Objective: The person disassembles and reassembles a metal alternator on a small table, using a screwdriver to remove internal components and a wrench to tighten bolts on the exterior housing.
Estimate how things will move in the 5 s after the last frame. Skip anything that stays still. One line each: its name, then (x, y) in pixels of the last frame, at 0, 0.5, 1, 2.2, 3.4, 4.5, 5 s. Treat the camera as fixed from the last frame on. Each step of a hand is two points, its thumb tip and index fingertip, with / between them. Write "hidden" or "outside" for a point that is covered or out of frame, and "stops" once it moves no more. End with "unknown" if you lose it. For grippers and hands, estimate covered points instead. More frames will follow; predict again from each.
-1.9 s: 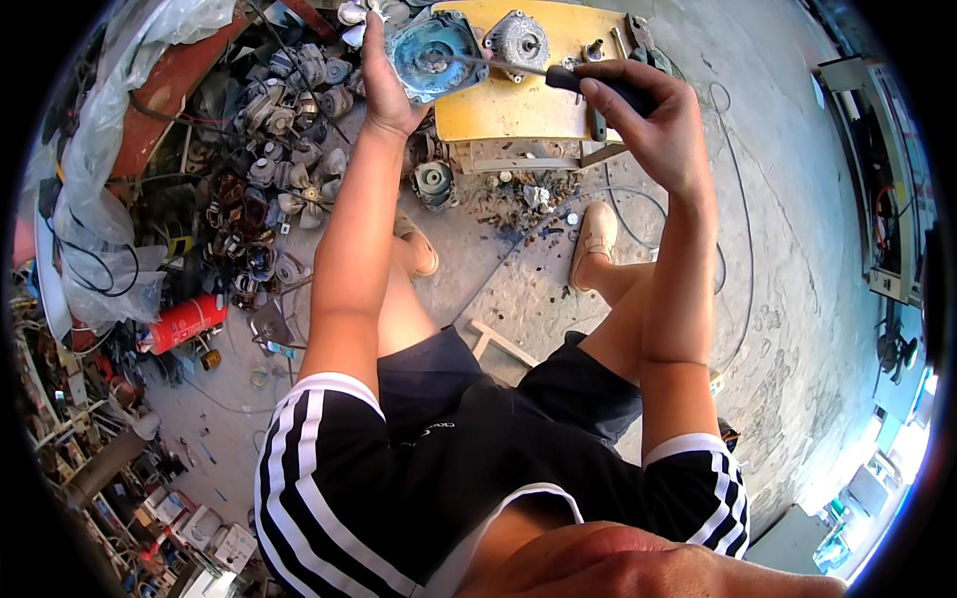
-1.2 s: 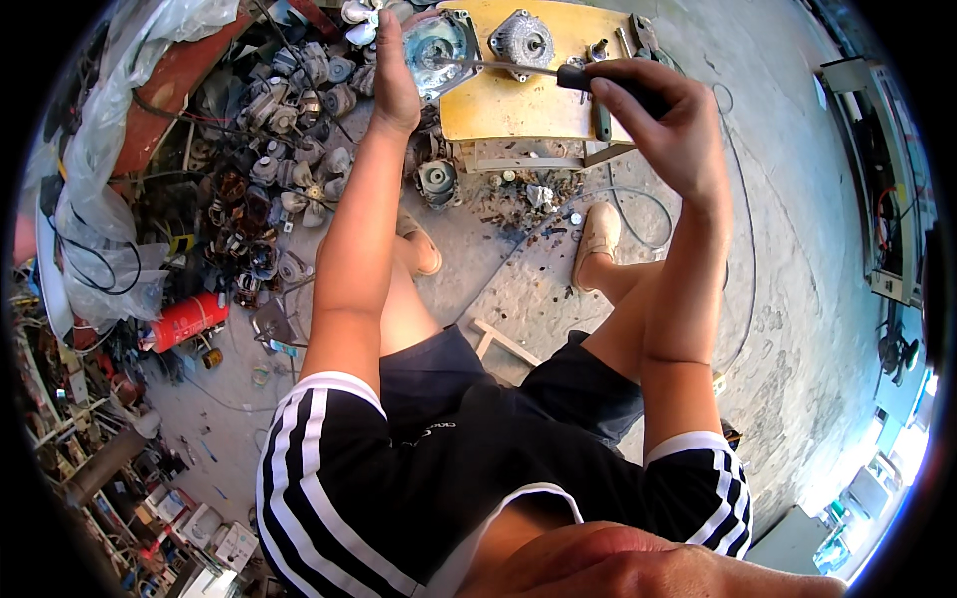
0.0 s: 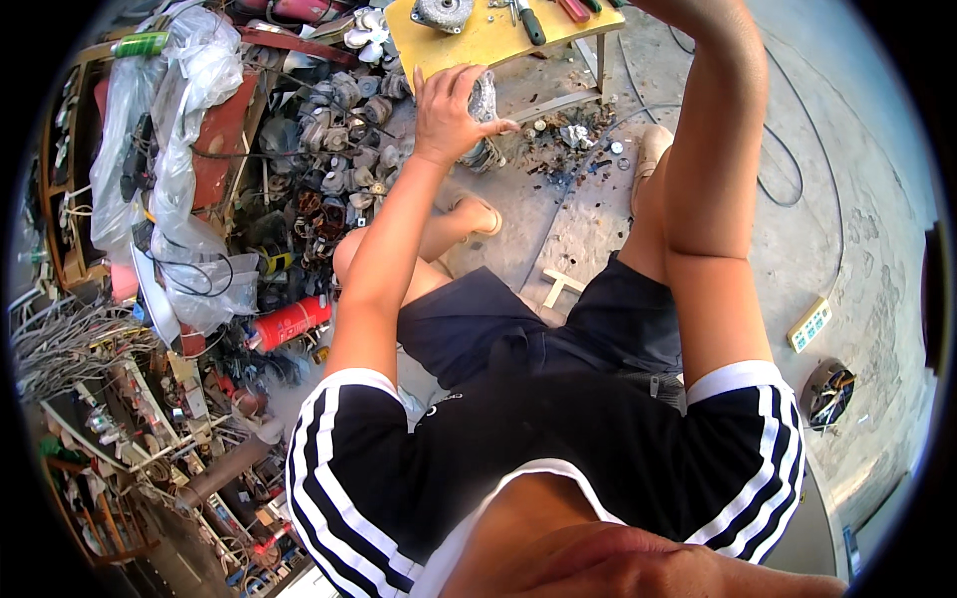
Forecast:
bluish metal alternator end cover: (481, 102) (499, 187) (444, 139) hidden hidden hidden hidden
silver finned alternator housing: (443, 10) (443, 10) (443, 10) (443, 10) (455, 1) (391, 1) outside
long black-handled screwdriver: hidden hidden outside (704, 53) (552, 2) (477, 6) hidden
left hand: (517, 129)/(482, 71) (479, 158)/(501, 173) (438, 133)/(438, 136) (505, 130)/(502, 108) (494, 18)/outside (360, 9)/outside outside
right hand: outside outside outside (682, 21)/(669, 39) outside (472, 14)/outside outside/(440, 3)

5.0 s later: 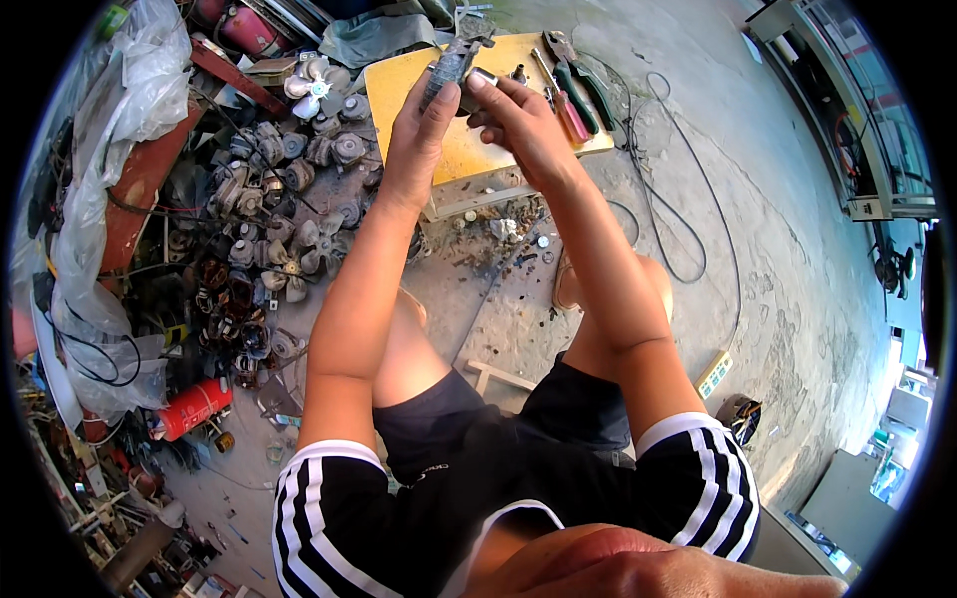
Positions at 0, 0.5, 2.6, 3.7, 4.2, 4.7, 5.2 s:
silver finned alternator housing: (447, 72) (447, 88) (384, 83) (396, 87) (352, 86) (357, 82) (363, 82)
long black-handled screwdriver: hidden hidden (483, 96) (480, 94) (494, 83) (480, 120) (470, 125)
cylindrical metal rotor with shaft: (478, 82) (480, 102) (517, 81) (496, 74) stops
left hand: (450, 83)/(463, 70) (452, 110)/(463, 84) (328, 82)/(404, 68) (338, 80)/(411, 70) (296, 82)/(359, 57) (297, 77)/(359, 49) (310, 67)/(357, 46)
right hand: (473, 80)/(462, 93) (466, 128)/(478, 82) (502, 97)/(527, 65) (483, 116)/(512, 103) (507, 104)/(508, 84) (499, 136)/(495, 109) (491, 135)/(480, 116)

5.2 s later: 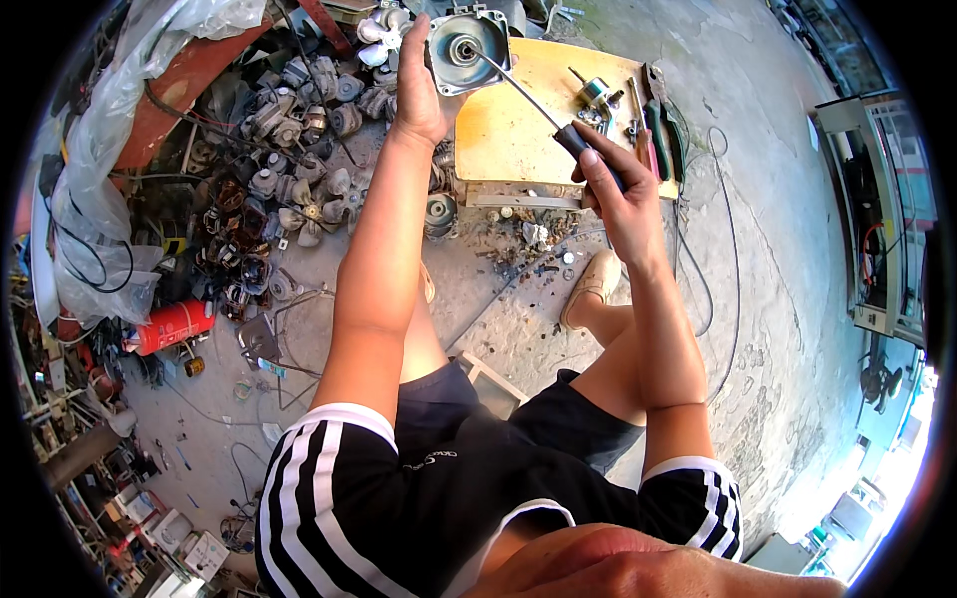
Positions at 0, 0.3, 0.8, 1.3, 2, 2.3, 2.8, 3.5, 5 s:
silver finned alternator housing: (467, 51) (465, 54) (476, 61) (528, 73) (545, 71) (564, 91) (505, 48) (466, 50) (460, 64)
long black-handled screwdriver: (568, 138) (564, 140) (608, 131) (627, 123) (654, 125) (665, 120) (645, 117) (588, 133) (536, 164)
left hand: (417, 16)/(475, 12) (410, 19)/(476, 14) (431, 26)/(498, 33) (553, 66)/(524, 51) (589, 98)/(539, 44) (577, 125)/(585, 71) (481, 21)/(508, 23) (410, 13)/(481, 10) (413, 24)/(495, 34)
right hand: (585, 154)/(575, 130) (588, 152)/(568, 132) (631, 146)/(612, 125) (637, 140)/(635, 117) (660, 141)/(659, 123) (667, 136)/(667, 119) (655, 131)/(650, 113) (605, 150)/(595, 127) (553, 171)/(527, 141)

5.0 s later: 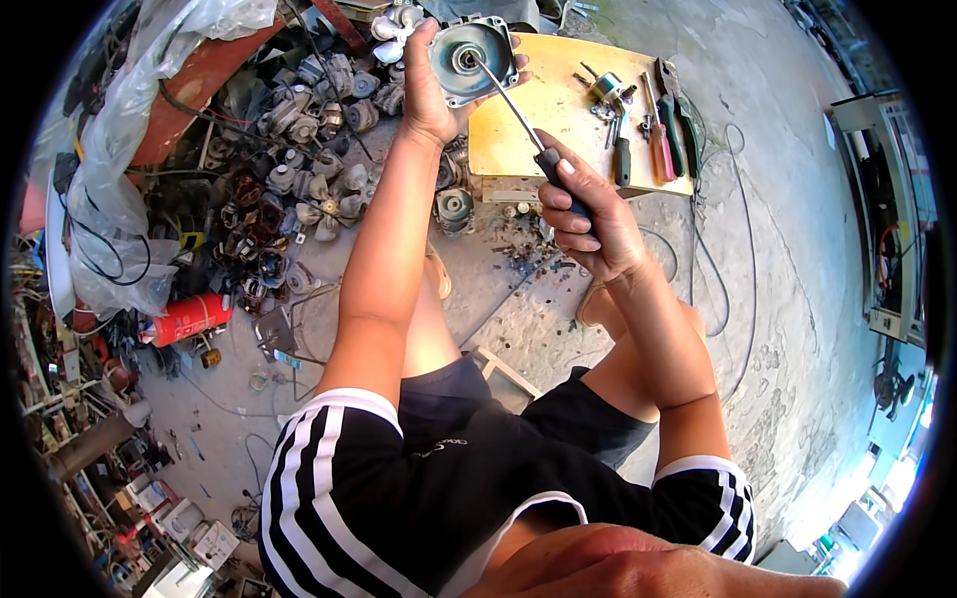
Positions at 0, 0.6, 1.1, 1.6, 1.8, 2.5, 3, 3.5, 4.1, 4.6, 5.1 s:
silver finned alternator housing: (471, 60) (463, 74) (454, 72) (554, 108) (566, 112) (555, 98) (560, 101) stops
long black-handled screwdriver: (547, 158) (524, 158) (555, 144) (641, 119) (665, 127) (686, 122) (694, 129) (690, 125) (710, 119) (697, 123) (704, 128)
small metal retaining ring: hidden (458, 74) (505, 88) hidden hidden hidden hidden hidden hidden hidden hidden
left hand: (423, 21)/(506, 30) (423, 36)/(484, 43) (413, 39)/(468, 41) (535, 51)/(590, 86) (552, 60)/(599, 92) (530, 45)/(585, 76) (538, 49)/(592, 81) (534, 51)/(592, 81) (542, 53)/(592, 89) stops
right hand: (565, 166)/(539, 136) (523, 177)/(521, 138) (556, 161)/(555, 132) (651, 129)/(664, 121) (687, 121)/(703, 121) (726, 124)/(735, 127) (753, 132)/(749, 137) (752, 130)/(739, 132) (769, 138)/(754, 132) (742, 125)/(745, 130) (763, 138)/(759, 138)

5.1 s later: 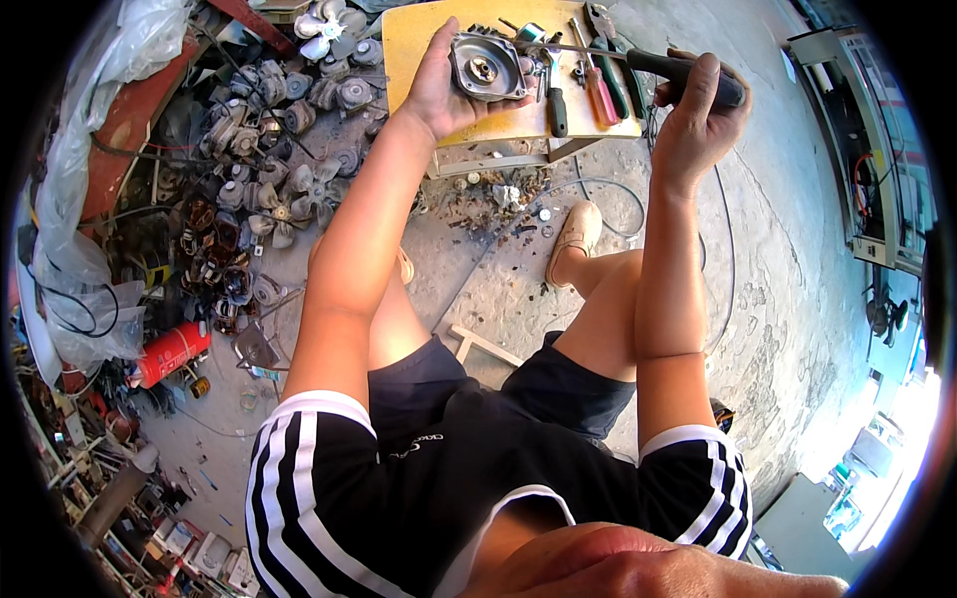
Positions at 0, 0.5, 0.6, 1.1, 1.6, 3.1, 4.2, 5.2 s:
silver finned alternator housing: (486, 67) (459, 43) (451, 41) (452, 59) (447, 44) (438, 35) (400, 63) (392, 52)
long black-handled screwdriver: (637, 60) (594, 47) (586, 44) (582, 50) (569, 62) (627, 60) (532, 58) (518, 57)
left hand: (454, 19)/(519, 46) (408, 5)/(474, 4) (397, 2)/outside (412, 16)/(489, 31) (395, 10)/(464, 12) outside/(454, 1) (347, 27)/(427, 25) (322, 39)/(406, 12)
right hand: (705, 61)/(703, 64) (645, 48)/(648, 53) (633, 47)/(637, 51) (622, 48)/(634, 51) (602, 72)/(638, 52) (685, 58)/(675, 58) (581, 49)/(570, 42) (563, 56)/(577, 62)

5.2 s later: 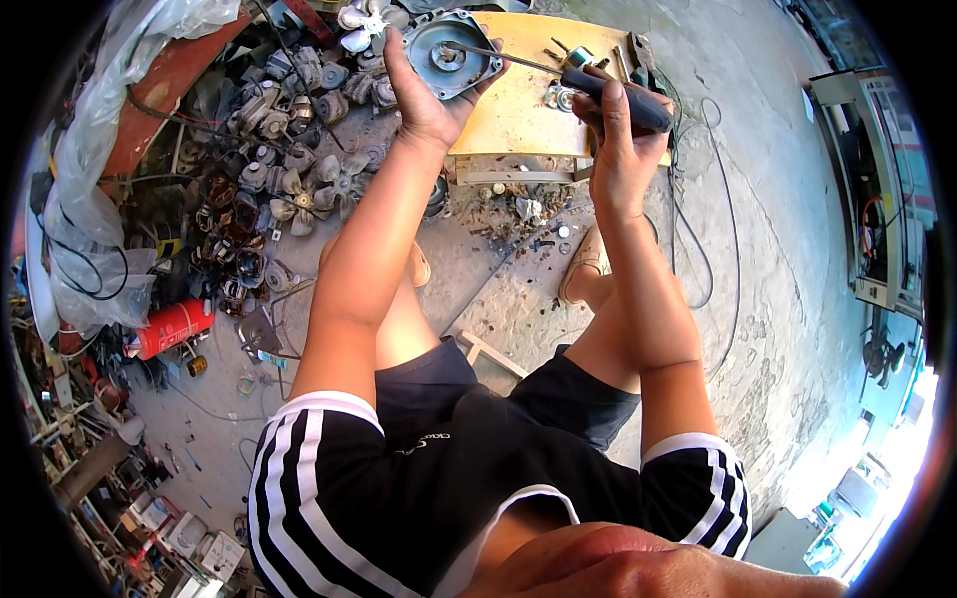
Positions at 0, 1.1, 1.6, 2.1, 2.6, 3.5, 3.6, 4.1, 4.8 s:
silver finned alternator housing: (450, 55) (473, 62) (525, 131) (471, 126) (468, 142) (478, 139) (477, 139) (475, 143) (476, 155)
long black-handled screwdriver: (574, 79) (601, 99) (712, 154) (683, 132) (644, 135) (654, 166) (653, 166) (667, 180) (643, 214)
left hand: (385, 31)/(467, 18) (443, 23)/(495, 21) (544, 156)/(544, 76) (469, 95)/(482, 83) (406, 102)/(486, 100) (418, 106)/(475, 82) (418, 106)/(476, 81) (417, 111)/(472, 88) (442, 107)/(482, 92)
right hand: (617, 85)/(626, 91) (635, 108)/(661, 101) (768, 132)/(748, 127) (741, 117)/(718, 118) (695, 116)/(679, 122) (709, 144)/(688, 146) (709, 144)/(688, 147) (715, 156)/(705, 160) (662, 197)/(674, 191)

